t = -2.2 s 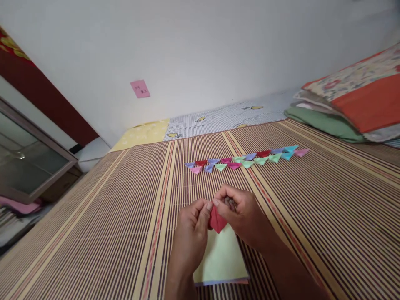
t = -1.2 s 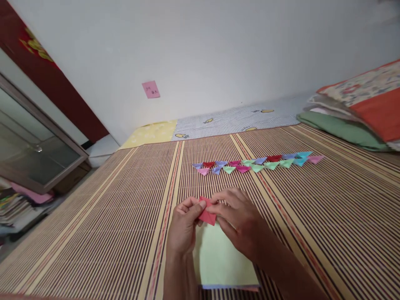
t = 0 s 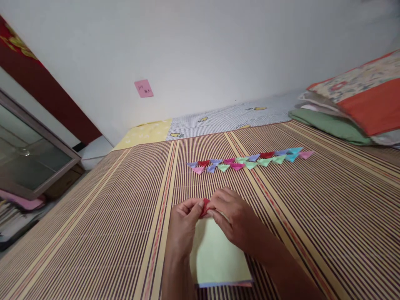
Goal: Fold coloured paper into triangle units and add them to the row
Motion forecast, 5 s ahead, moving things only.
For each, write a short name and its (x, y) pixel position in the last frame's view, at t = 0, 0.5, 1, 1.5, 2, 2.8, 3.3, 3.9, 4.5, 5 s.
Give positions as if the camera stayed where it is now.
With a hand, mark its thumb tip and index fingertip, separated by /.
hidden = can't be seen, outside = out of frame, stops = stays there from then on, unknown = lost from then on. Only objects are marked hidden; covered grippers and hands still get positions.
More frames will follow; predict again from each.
red folded paper: (206, 207) (208, 208) (213, 209) (216, 211) (212, 208) (215, 207) (214, 199) (219, 199) (212, 197) (213, 196)
left hand: (206, 201)/(208, 207) (209, 202)/(214, 207) (213, 204)/(219, 207) (216, 205)/(222, 211) (206, 202)/(208, 211) (215, 202)/(219, 211) (219, 199)/(218, 207) (215, 197)/(221, 203) (210, 196)/(213, 204) (212, 196)/(220, 202)
right hand: (211, 207)/(212, 217) (215, 208)/(217, 215) (215, 208)/(219, 213) (218, 205)/(223, 211) (222, 199)/(225, 210) (217, 201)/(215, 207) (222, 192)/(222, 198) (222, 191)/(222, 197) (220, 198)/(220, 199) (222, 195)/(221, 200)

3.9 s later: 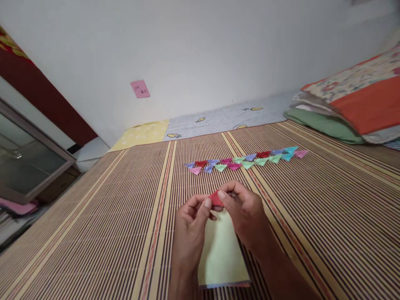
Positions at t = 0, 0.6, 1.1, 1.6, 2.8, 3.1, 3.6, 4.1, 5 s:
red folded paper: (216, 199) (209, 198) (210, 197) (214, 200) (209, 201) (212, 200) (207, 204) (211, 204) (210, 196)
left hand: (212, 198)/(218, 203) (207, 197)/(210, 205) (209, 196)/(217, 202) (209, 198)/(219, 218) (209, 199)/(211, 213) (210, 200)/(213, 213) (206, 201)/(208, 206) (207, 199)/(206, 207) (205, 199)/(204, 213)
right hand: (219, 191)/(219, 198) (217, 198)/(216, 200) (219, 196)/(218, 200) (218, 196)/(213, 190) (216, 201)/(222, 213) (211, 203)/(214, 210) (213, 203)/(215, 214) (209, 206)/(216, 218) (215, 196)/(219, 208)

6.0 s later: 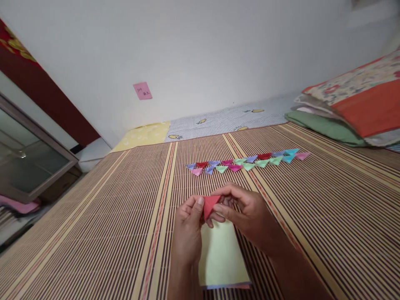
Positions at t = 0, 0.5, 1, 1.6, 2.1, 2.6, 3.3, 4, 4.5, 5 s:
red folded paper: (210, 204) (217, 204) (210, 204) (211, 198) (211, 206) (208, 205) (205, 203) (211, 195) (209, 199) (210, 199)
left hand: (206, 195)/(213, 206) (212, 194)/(217, 206) (212, 200)/(212, 195) (209, 194)/(214, 186) (207, 198)/(209, 204) (206, 197)/(204, 202) (203, 197)/(202, 200) (212, 202)/(207, 192) (208, 206)/(206, 194) (205, 205)/(206, 200)
right hand: (216, 205)/(213, 200) (223, 202)/(211, 199) (216, 206)/(201, 198) (213, 196)/(214, 195) (212, 199)/(216, 206) (209, 207)/(215, 217) (208, 207)/(213, 217) (218, 193)/(217, 189) (218, 202)/(215, 202) (214, 206)/(213, 203)

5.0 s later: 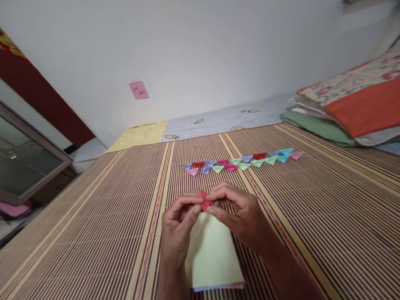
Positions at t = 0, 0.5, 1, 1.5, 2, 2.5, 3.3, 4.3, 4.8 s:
red folded paper: (204, 200) (205, 201) (205, 200) (205, 201) (203, 202) (210, 212) (208, 201) (215, 201) (206, 200)
left hand: (199, 206)/(201, 201) (202, 201)/(203, 199) (205, 199)/(203, 200) (205, 198)/(197, 197) (202, 200)/(201, 205) (209, 206)/(207, 212) (204, 200)/(200, 207) (213, 204)/(211, 210) (205, 200)/(204, 198)
right hand: (208, 207)/(207, 204) (211, 198)/(211, 206) (211, 196)/(212, 206) (211, 197)/(211, 199) (208, 198)/(207, 204) (213, 207)/(215, 215) (206, 209)/(211, 217) (211, 198)/(213, 207) (212, 199)/(207, 205)

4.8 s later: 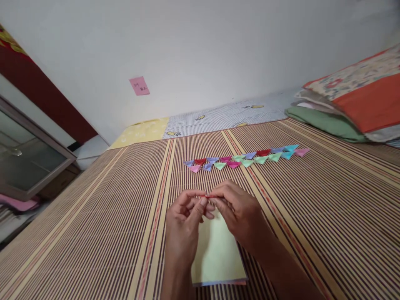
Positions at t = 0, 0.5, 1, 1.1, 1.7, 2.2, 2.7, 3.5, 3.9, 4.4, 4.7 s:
red folded paper: (208, 197) (202, 194) (203, 193) (204, 193) (205, 195) (206, 197) (206, 196) (205, 198) (205, 199) (205, 204) (207, 205)
left hand: (207, 197)/(206, 195) (199, 200)/(196, 194) (202, 196)/(202, 200) (202, 195)/(202, 201) (206, 196)/(198, 192) (209, 200)/(207, 200) (207, 198)/(207, 203) (209, 197)/(207, 205) (206, 197)/(205, 207) (207, 199)/(203, 198) (205, 199)/(206, 203)
right hand: (215, 196)/(210, 201) (210, 198)/(205, 197) (210, 197)/(210, 200) (211, 198)/(212, 201) (211, 197)/(212, 196) (213, 194)/(211, 200) (212, 195)/(213, 204) (212, 197)/(214, 211) (212, 194)/(214, 210) (213, 197)/(210, 210) (215, 196)/(209, 202)

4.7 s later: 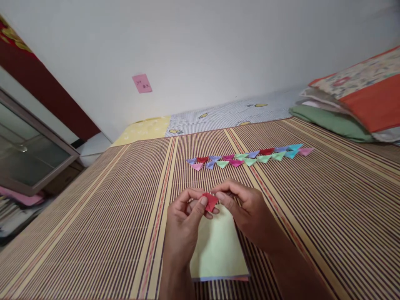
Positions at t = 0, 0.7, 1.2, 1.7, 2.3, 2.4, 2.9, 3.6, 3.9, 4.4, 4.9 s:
red folded paper: (211, 202) (217, 204) (213, 201) (211, 201) (219, 198) (219, 198) (214, 198) (213, 190) (223, 186) (231, 214) (224, 202)
left hand: (209, 196)/(210, 200) (216, 197)/(217, 207) (216, 196)/(212, 200) (213, 196)/(212, 199) (219, 199)/(225, 200) (219, 198)/(225, 199) (218, 197)/(221, 198) (213, 191)/(212, 187) (222, 194)/(228, 189) (228, 209)/(241, 203) (221, 200)/(223, 204)
right hand: (218, 193)/(213, 199) (220, 193)/(221, 204) (223, 189)/(223, 198) (221, 191)/(219, 199) (231, 192)/(227, 196) (231, 192)/(227, 196) (226, 191)/(219, 198) (222, 189)/(220, 183) (230, 185)/(228, 192) (230, 202)/(233, 206) (234, 191)/(228, 194)

